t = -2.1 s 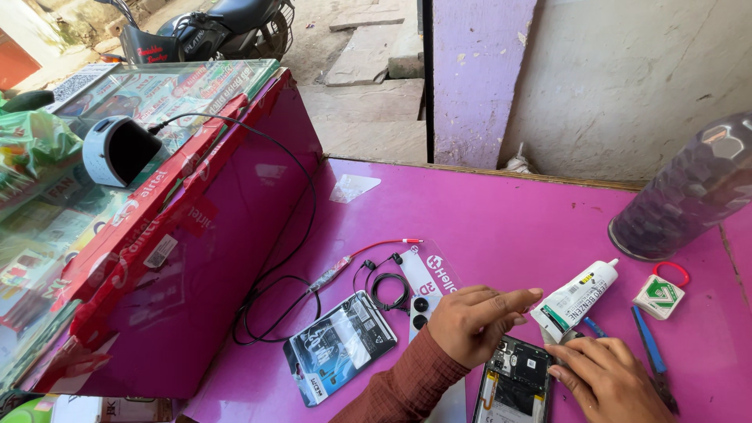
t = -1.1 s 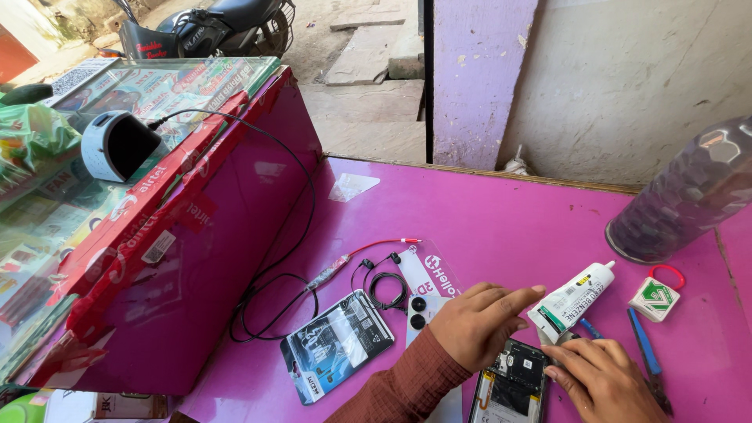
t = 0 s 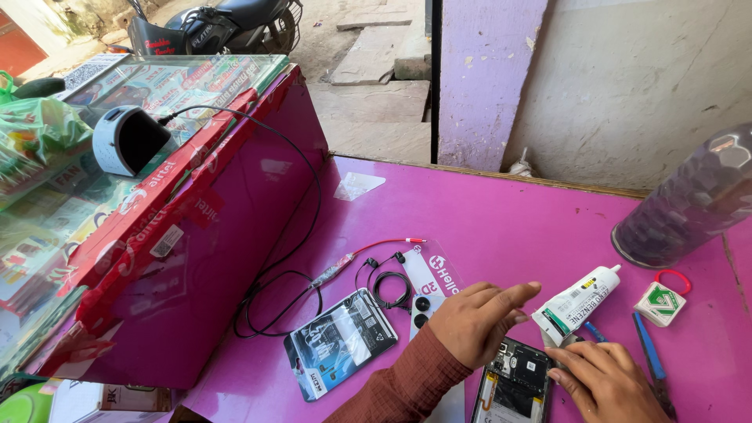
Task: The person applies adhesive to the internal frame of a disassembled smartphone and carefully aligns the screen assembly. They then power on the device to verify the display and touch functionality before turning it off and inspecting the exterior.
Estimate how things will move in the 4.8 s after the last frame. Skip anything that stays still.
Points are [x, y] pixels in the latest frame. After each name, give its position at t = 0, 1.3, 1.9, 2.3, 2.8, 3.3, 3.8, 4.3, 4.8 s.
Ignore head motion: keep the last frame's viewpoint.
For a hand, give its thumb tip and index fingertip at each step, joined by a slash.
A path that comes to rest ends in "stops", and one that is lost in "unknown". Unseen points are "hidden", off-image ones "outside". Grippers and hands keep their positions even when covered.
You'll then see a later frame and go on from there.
black smartphone with exposed battery: [512, 392] [503, 414] stops
small gold precision screwdriver: [515, 317] [500, 302] [492, 316] [497, 319] [505, 326] [504, 324] [502, 322] hidden hidden
left hand: [518, 319]/[533, 284] [504, 313]/[506, 273] [493, 325]/[495, 290] [497, 325]/[505, 292] [498, 333]/[512, 306] [514, 346]/[522, 316] [501, 328]/[511, 295] [506, 332]/[517, 305] [503, 332]/[513, 310]

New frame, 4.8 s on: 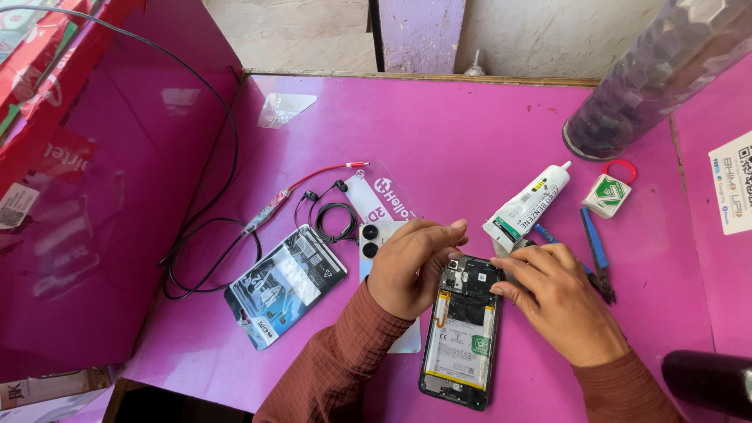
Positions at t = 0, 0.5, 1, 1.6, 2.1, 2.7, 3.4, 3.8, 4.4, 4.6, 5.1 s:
left hand: [452, 250]/[460, 224] [461, 253]/[445, 233] [454, 254]/[458, 234] [458, 258]/[445, 228] [454, 252]/[438, 231] [463, 260]/[449, 239] [459, 259]/[454, 241] [472, 267]/[473, 251] [462, 253]/[469, 232] [459, 256]/[482, 222] [453, 256]/[486, 219]

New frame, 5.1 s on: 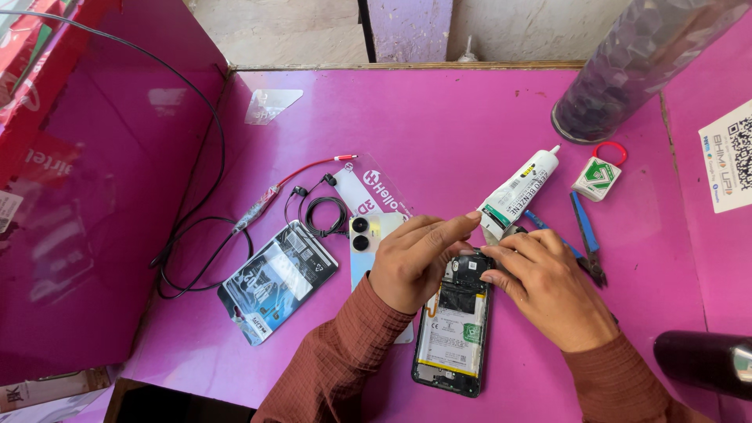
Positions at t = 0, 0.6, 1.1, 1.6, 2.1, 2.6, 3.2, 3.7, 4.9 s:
small gold precision screwdriver: hidden hidden hidden [448, 238] [449, 235] [451, 233] [443, 236] [439, 235] [398, 223]
left hand: [443, 245]/[473, 208] [465, 242]/[460, 213] [448, 239]/[466, 211] [458, 240]/[443, 225] [465, 244]/[460, 214] [456, 244]/[455, 206] [460, 242]/[444, 213] [457, 244]/[439, 209] [405, 207]/[384, 180]
right hand: [484, 280]/[485, 247] [484, 279]/[485, 246] [483, 278]/[482, 245] [483, 278]/[484, 245] [482, 278]/[483, 245] [482, 279]/[481, 245] [482, 279]/[481, 246] [481, 278]/[480, 245] [466, 272]/[464, 261]

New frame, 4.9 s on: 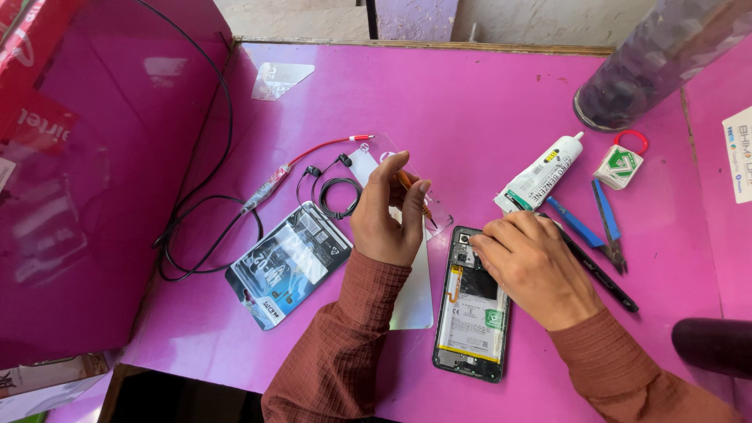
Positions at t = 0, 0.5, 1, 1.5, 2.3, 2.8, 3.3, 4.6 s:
small gold precision screwdriver: [416, 197] [418, 198] [419, 201] [419, 200] [448, 216] [447, 214] [445, 213] [436, 211]
left hand: [423, 182]/[404, 153] [426, 183]/[406, 154] [428, 186]/[409, 156] [427, 186]/[410, 156] [454, 214]/[448, 176] [451, 209]/[444, 173] [450, 208]/[441, 171] [440, 207]/[428, 170]

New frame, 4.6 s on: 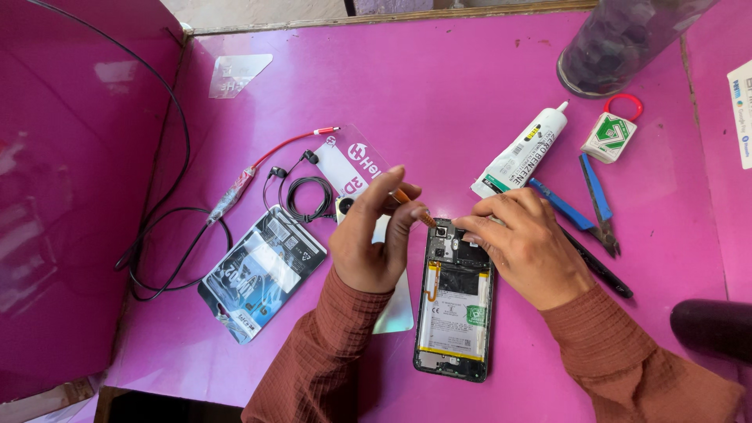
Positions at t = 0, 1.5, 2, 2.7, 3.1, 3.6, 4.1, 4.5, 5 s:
black smartphone with exposed battery: [456, 300] [458, 299] [457, 301] [450, 300] [450, 300] [452, 300] [443, 291] [458, 236] [466, 201]
small gold precision screwdriver: [414, 208] [436, 215] [382, 216] [331, 217] [324, 239] [305, 273] stops
left hand: [416, 204]/[398, 166] [441, 213]/[427, 177] [465, 232]/[461, 197] [332, 209]/[317, 185] [347, 245]/[329, 224] [489, 382]/[410, 333] [470, 367]/[376, 307] [483, 313]/[379, 257] [483, 291]/[391, 223]
right hand: [478, 242]/[462, 223] [475, 244]/[458, 227] [487, 236]/[465, 225] [476, 234]/[469, 217] [480, 233]/[469, 218] [488, 225]/[474, 208] [497, 218]/[489, 191] [492, 235]/[499, 200] [474, 228]/[486, 196]

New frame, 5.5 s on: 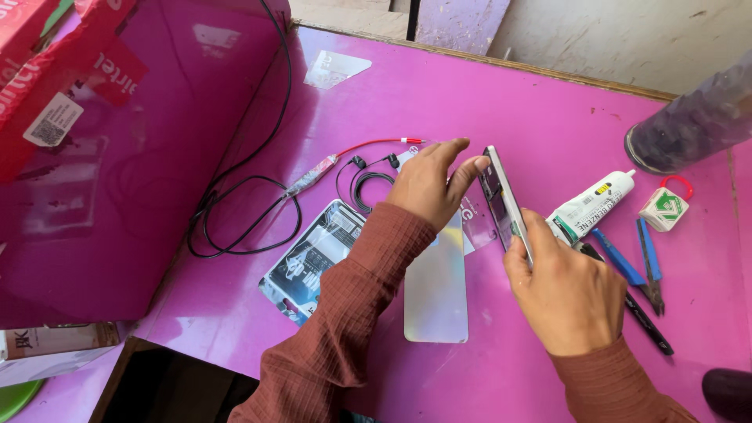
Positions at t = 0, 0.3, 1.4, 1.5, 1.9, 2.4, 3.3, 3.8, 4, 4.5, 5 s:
black smartphone with exposed battery: [506, 211] [496, 218] [508, 211] [512, 213] [509, 215] [510, 215] [498, 237] [498, 244] [495, 239] [503, 231] [611, 192]
left hand: [484, 161]/[465, 139] [475, 165]/[464, 151] [480, 180]/[482, 158] [491, 198]/[496, 174] [499, 212]/[501, 183] [502, 229]/[524, 195] [454, 167]/[460, 180] [458, 171]/[458, 182] [455, 167]/[453, 170] [464, 163]/[462, 165] [445, 146]/[445, 137]
right hand: [517, 243]/[527, 217] [508, 247]/[509, 216] [496, 253]/[549, 191] [496, 253]/[551, 189] [498, 258]/[555, 193] [499, 256]/[552, 193] [546, 256]/[569, 220] [578, 254]/[542, 251] [581, 255]/[549, 245] [502, 279]/[523, 210] [680, 229]/[591, 182]

